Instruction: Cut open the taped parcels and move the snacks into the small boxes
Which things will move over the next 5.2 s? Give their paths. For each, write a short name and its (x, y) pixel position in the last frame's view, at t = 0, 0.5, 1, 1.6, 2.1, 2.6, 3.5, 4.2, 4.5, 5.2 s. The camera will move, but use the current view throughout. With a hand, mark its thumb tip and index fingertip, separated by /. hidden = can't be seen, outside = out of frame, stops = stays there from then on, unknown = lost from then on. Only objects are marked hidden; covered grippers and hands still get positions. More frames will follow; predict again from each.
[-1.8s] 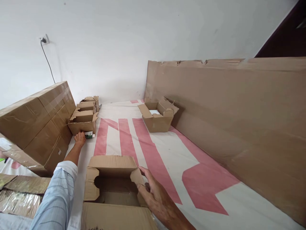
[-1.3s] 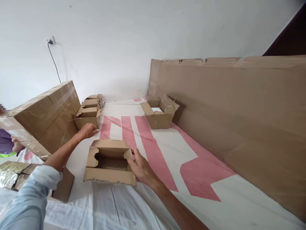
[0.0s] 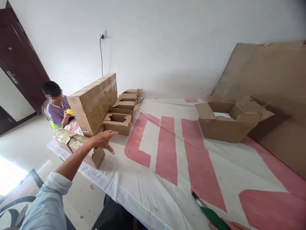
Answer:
small taped cardboard parcel: (87, 151) (89, 152) (132, 171) (132, 169) (135, 171) (133, 171) (131, 165) (134, 165) (135, 166) (133, 168)
green utility knife: hidden hidden (229, 224) (165, 179) (145, 166) (123, 162) (148, 154) (195, 195) (192, 177) (137, 162)
left hand: (112, 152)/(119, 133) (94, 158)/(101, 142) (128, 153)/(129, 144) (114, 160)/(118, 155) (117, 174)/(120, 157) (116, 173)/(121, 157) (113, 167)/(119, 155) (116, 167)/(122, 155) (118, 169)/(124, 157) (120, 173)/(126, 162)

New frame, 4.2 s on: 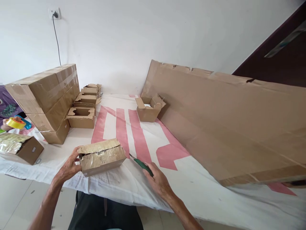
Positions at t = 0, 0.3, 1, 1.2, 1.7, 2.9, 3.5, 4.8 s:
small taped cardboard parcel: (101, 157) (103, 158) (102, 161) (101, 157) (102, 156) (107, 161) (105, 158) (101, 164)
green utility knife: (142, 165) (141, 153) (104, 155) (118, 151) (144, 155) (143, 178) stops
left hand: (85, 165)/(90, 152) (88, 167)/(92, 153) (90, 170)/(94, 157) (90, 170)/(89, 147) (91, 166)/(88, 143) (95, 175)/(89, 143) (93, 174)/(88, 142) (89, 177)/(85, 150)
right hand: (143, 167)/(140, 163) (144, 154)/(139, 153) (110, 151)/(111, 157) (122, 148)/(127, 155) (147, 158)/(144, 154) (118, 149)/(115, 143) (118, 154)/(114, 143) (112, 144)/(107, 151)

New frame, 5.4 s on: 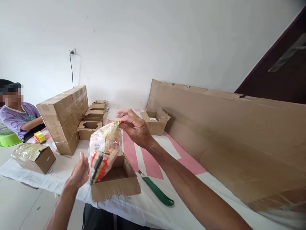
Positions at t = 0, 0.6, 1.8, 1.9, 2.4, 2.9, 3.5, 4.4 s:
red and clear snack bag: (104, 151) (102, 138) (102, 135) (102, 136) (100, 134) (101, 127) (103, 124) (81, 131)
left hand: (84, 151)/(102, 155) (104, 156)/(92, 138) (99, 148)/(97, 140) (100, 150)/(98, 142) (99, 147)/(96, 140) (100, 141)/(96, 134) (101, 138)/(97, 130) (84, 141)/(79, 138)
right hand: (117, 124)/(115, 126) (112, 140)/(107, 136) (110, 137)/(110, 138) (110, 138)/(110, 139) (110, 137)/(109, 135) (112, 133)/(111, 131) (114, 130)/(113, 130) (134, 157)/(131, 156)

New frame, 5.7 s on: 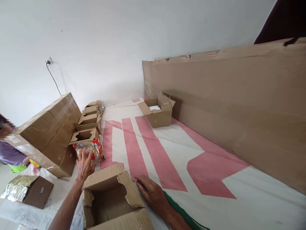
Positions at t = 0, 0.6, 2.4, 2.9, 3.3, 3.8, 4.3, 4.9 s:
small taped cardboard parcel: (112, 201) (112, 201) hidden (84, 155) (84, 158) stops
small taped cardboard parcel: (28, 191) (28, 191) (28, 191) (28, 191) (58, 206) (56, 200) (108, 208) (114, 209)
green utility knife: (184, 213) (184, 213) (184, 213) (184, 213) (172, 213) (172, 209) (160, 198) (139, 204)
red and clear snack bag: (89, 150) (85, 151) (84, 141) stops
left hand: (93, 162)/(92, 150) (86, 160)/(88, 150) unknown
right hand: (138, 182)/(133, 180) (137, 183)/(132, 182) (137, 185)/(133, 185) (140, 188)/(135, 186) (175, 216)/(173, 205) (180, 216)/(177, 207) (168, 206)/(165, 199) (148, 208)/(143, 200)

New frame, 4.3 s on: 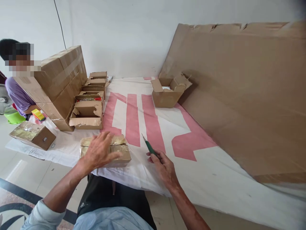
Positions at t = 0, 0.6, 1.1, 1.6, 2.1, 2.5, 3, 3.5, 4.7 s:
small taped cardboard parcel: (106, 151) (109, 153) (112, 149) (110, 151) (108, 150) (101, 154) stops
green utility knife: (150, 148) (138, 148) (136, 131) (108, 143) (103, 141) (102, 146) (101, 146) (104, 145) (99, 158)
left hand: (117, 151)/(113, 135) (87, 148)/(89, 146) (92, 156)/(94, 145) (91, 158)/(95, 145) (88, 153)/(89, 147) (82, 152)/(84, 150) (83, 149)/(84, 151) (79, 147)/(82, 151) (75, 155)/(79, 156)
right hand: (152, 154)/(150, 151) (139, 153)/(134, 149) (136, 137)/(131, 137) (103, 142)/(103, 148) (96, 139)/(106, 149) (96, 143)/(103, 154) (99, 147)/(99, 149) (98, 143)/(99, 149) (95, 166)/(94, 159)

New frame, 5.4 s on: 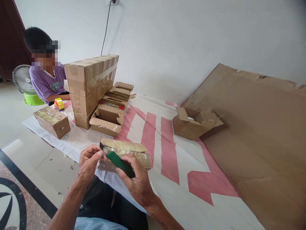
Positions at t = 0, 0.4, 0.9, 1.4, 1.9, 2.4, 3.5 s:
green utility knife: (118, 161) (118, 162) (116, 157) (120, 157) (127, 156) (130, 157) (133, 158)
left hand: (104, 151)/(103, 153) (106, 151)/(104, 156) (84, 152)/(85, 156) (66, 147)/(69, 148) (63, 140)/(66, 139) (64, 142)/(64, 145) (62, 154)/(59, 159)
right hand: (118, 166)/(120, 160) (119, 167)/(120, 162) (122, 164)/(120, 161) (125, 164)/(123, 161) (131, 162)/(129, 159) (133, 162)/(131, 158) (137, 162)/(135, 160)

